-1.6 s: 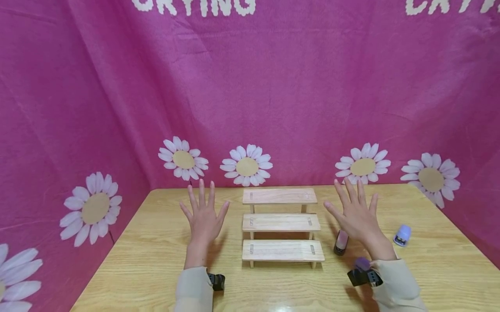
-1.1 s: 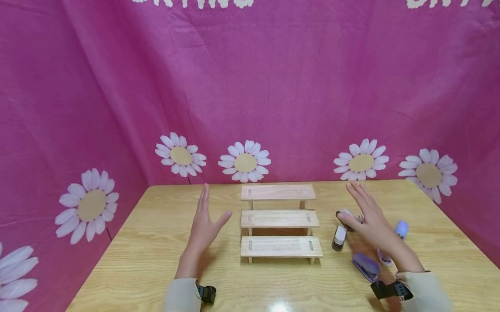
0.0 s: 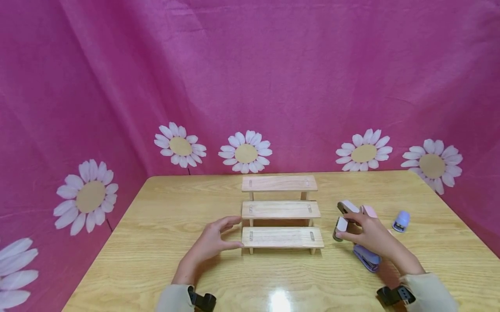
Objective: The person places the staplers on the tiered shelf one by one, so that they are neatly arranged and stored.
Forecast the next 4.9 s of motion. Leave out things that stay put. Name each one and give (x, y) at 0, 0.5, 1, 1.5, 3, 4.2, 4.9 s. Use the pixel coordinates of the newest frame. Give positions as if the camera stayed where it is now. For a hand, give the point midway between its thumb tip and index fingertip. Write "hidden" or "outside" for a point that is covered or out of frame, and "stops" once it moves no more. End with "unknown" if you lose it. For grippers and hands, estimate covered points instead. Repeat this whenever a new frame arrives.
white and black mini stapler: (341, 229) (340, 228) (340, 228) (338, 212) (287, 182) (263, 181) (263, 181)
right hand: (338, 222) (338, 222) (339, 222) (338, 207) (289, 180) (265, 178) (267, 176)

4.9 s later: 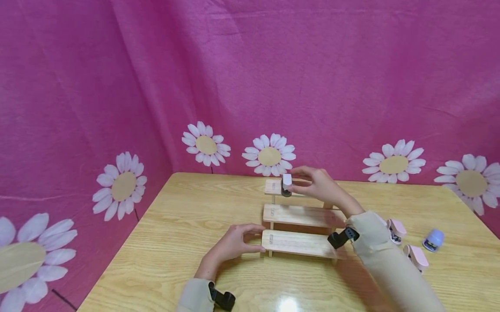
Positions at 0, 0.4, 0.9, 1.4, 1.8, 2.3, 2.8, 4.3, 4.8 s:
white and black mini stapler: (376, 222) (376, 222) (376, 222) (376, 222) (376, 222) (376, 222) (375, 222) (365, 195) (343, 187)
right hand: (290, 180) (308, 180) (344, 189) (363, 199) (368, 206) (369, 215) (370, 216) (363, 192) (342, 184)

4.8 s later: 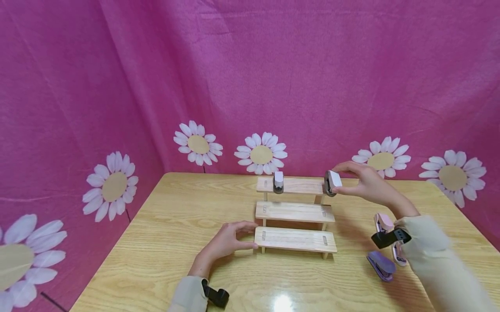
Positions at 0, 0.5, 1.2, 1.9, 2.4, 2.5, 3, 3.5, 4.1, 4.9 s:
white and black mini stapler: (332, 183) (313, 181) (300, 181) stops
lavender blue mini stapler: (381, 265) (381, 265) (381, 265) (381, 265) (381, 265) (381, 265) (381, 265) (381, 265) (381, 265) (374, 253)
right hand: (332, 181) (314, 179) (300, 180) (296, 179) (303, 177) (310, 178) (347, 200) (367, 235) (377, 250) (370, 243)

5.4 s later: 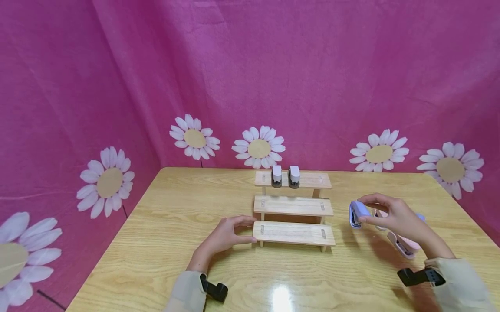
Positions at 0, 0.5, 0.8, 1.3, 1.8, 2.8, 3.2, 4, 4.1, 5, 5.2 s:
lavender blue mini stapler: (359, 214) (340, 188) (327, 182) (316, 177) stops
pink and white mini stapler: (380, 217) (380, 217) (380, 217) (380, 217) (380, 217) (380, 217) (380, 217) (381, 217) (381, 217) (359, 204) (349, 201)
right hand: (356, 208) (340, 185) (328, 178) (316, 172) (312, 172) (338, 176) (368, 192) (376, 210) (376, 211) (358, 200) (348, 198)

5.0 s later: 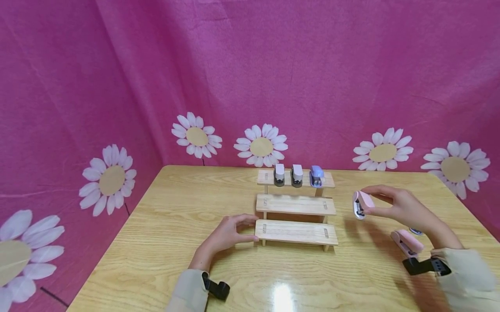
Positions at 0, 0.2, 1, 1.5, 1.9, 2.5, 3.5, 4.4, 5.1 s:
pink and white mini stapler: (362, 204) (353, 201) (302, 202) (283, 203) stops
right hand: (361, 200) (352, 197) (302, 197) (284, 197) (280, 199) (279, 197) (322, 197) (399, 223) (404, 233)

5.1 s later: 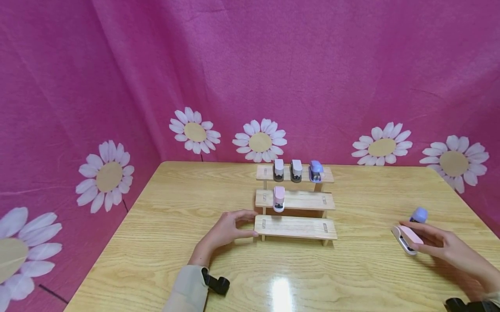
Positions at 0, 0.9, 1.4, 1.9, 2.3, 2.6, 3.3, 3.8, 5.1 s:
pink and white mini stapler: (408, 238) (377, 215) (347, 203) (321, 202) (306, 200) (301, 199) stops
right hand: (402, 228) (376, 208) (347, 198) (320, 196) (306, 195) (302, 194) (298, 193) (316, 195) (414, 201)

